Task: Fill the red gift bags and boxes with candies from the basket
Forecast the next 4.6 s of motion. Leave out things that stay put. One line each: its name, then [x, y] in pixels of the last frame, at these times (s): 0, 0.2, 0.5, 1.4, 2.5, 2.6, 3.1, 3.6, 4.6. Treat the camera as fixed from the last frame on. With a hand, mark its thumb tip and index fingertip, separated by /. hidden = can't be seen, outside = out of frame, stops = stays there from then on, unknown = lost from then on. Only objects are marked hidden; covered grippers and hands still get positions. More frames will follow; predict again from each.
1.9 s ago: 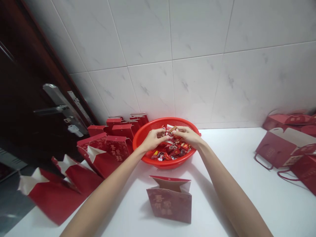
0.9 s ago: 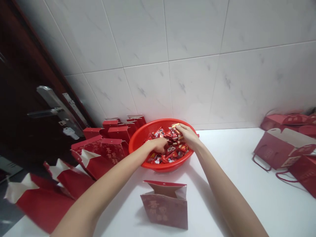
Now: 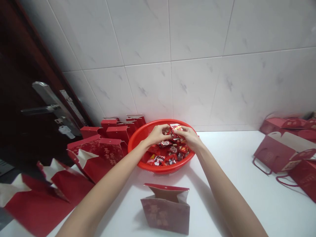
red gift bag with gold characters: [166, 210] [166, 210] [166, 210] [166, 210] [169, 205] [169, 204] [173, 208] stops
handful of wrapped candies: [174, 129] [174, 129] [178, 128] [178, 128] [181, 166] [176, 172] [171, 179] [174, 179] [173, 182]
left hand: [173, 137]/[171, 133] [173, 137]/[171, 129] [167, 137]/[169, 134] [171, 134]/[172, 134] [159, 190]/[167, 189] [162, 189]/[169, 183] [164, 226]/[172, 174] stops
right hand: [172, 130]/[173, 131] [172, 131]/[172, 130] [174, 130]/[175, 128] [174, 128]/[176, 125] [177, 189]/[176, 166] [174, 195]/[174, 177] [179, 189]/[179, 193] [177, 190]/[175, 194] [176, 187]/[176, 188]

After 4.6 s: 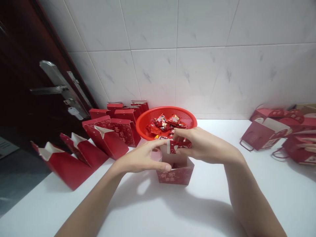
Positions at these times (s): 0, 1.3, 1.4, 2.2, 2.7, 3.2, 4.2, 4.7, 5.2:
red gift bag with gold characters: [176, 169] [176, 163] [176, 162] [185, 184] [178, 167] [176, 168] [174, 158] stops
handful of wrapped candies: [178, 145] hidden hidden [182, 178] [176, 168] hidden hidden hidden hidden
left hand: [171, 169]/[175, 143] [170, 161]/[174, 143] [170, 162]/[176, 144] [174, 197]/[184, 176] [163, 171]/[180, 160] [173, 174]/[182, 152] [161, 147]/[162, 149] [161, 141]/[166, 140] [161, 142]/[166, 141]
right hand: [180, 148]/[180, 148] [185, 153]/[184, 143] [184, 152]/[183, 142] [198, 160]/[194, 158] [199, 156]/[195, 160] [183, 160]/[181, 146] [180, 149]/[185, 146] [178, 144]/[185, 147] [177, 144]/[182, 148]

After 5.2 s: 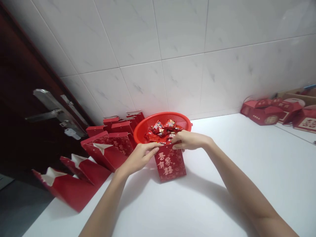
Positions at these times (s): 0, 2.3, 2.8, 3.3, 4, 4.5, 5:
red gift bag with gold characters: [170, 163] [275, 133] stops
red gift bag with oval window: [66, 190] [66, 190] hidden hidden [181, 176] [175, 172] [175, 177]
right hand: [174, 147]/[179, 151] [209, 162]/[205, 160] [204, 165]/[203, 165] [198, 178]/[193, 163] [191, 186]/[186, 162] [189, 184]/[184, 164] [190, 188]/[184, 165]

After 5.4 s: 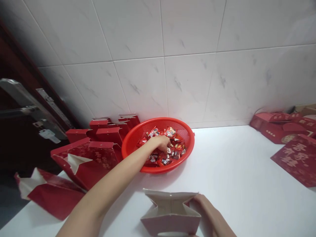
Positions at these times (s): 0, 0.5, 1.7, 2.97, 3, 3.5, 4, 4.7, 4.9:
left hand: [167, 157]/[168, 151] [174, 139]/[169, 145] [175, 142]/[174, 141] [165, 150]/[173, 144] [165, 150]/[173, 144] [173, 136]/[174, 135] [174, 133]/[174, 126] [171, 133]/[170, 122] [169, 128]/[170, 121]
right hand: [189, 236]/[184, 197] [189, 233]/[184, 196] [189, 236]/[183, 198] [189, 235]/[183, 200] [189, 234]/[183, 200] [210, 188]/[198, 175] [174, 126]/[179, 124] [171, 126]/[174, 126] [170, 126]/[174, 125]

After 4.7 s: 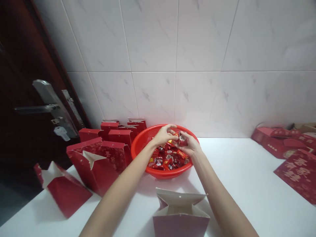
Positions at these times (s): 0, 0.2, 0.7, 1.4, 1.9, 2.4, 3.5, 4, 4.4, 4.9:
handful of wrapped candies: [181, 138] [181, 140] [185, 137] [187, 136] [187, 136] [184, 136] [183, 136] [184, 135] [186, 135] [187, 135]
left hand: [178, 139]/[177, 128] [177, 134]/[177, 127] [169, 152]/[172, 151] [162, 142]/[167, 140] [170, 133]/[167, 136] [185, 132]/[181, 131] [160, 171]/[162, 165] [172, 156]/[176, 151] [172, 167]/[179, 159] [171, 143]/[173, 144]
right hand: [178, 132]/[182, 132] [178, 132]/[182, 132] [182, 130]/[186, 131] [185, 131]/[189, 130] [187, 130]/[188, 130] [183, 125]/[182, 128] [180, 128]/[184, 129] [180, 128]/[185, 129] [181, 129]/[186, 129] [182, 127]/[187, 130]

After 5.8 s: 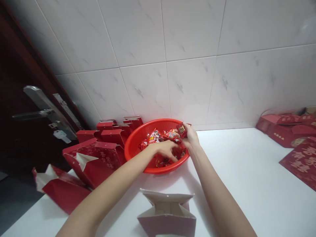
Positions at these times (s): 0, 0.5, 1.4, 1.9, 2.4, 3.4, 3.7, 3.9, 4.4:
handful of wrapped candies: [182, 130] [181, 131] [182, 129] [183, 130] [182, 129] [181, 130] [177, 131] [175, 131] [171, 136]
left hand: [175, 160]/[179, 156] [170, 146]/[177, 136] [176, 156]/[180, 155] [157, 131]/[158, 132] unknown
right hand: [181, 121]/[182, 125] [181, 123]/[182, 124] [183, 123]/[182, 124] [183, 123]/[183, 124] [182, 122]/[183, 125] [181, 122]/[182, 124] [177, 123]/[180, 124] [176, 124]/[178, 124] [163, 133]/[164, 127]

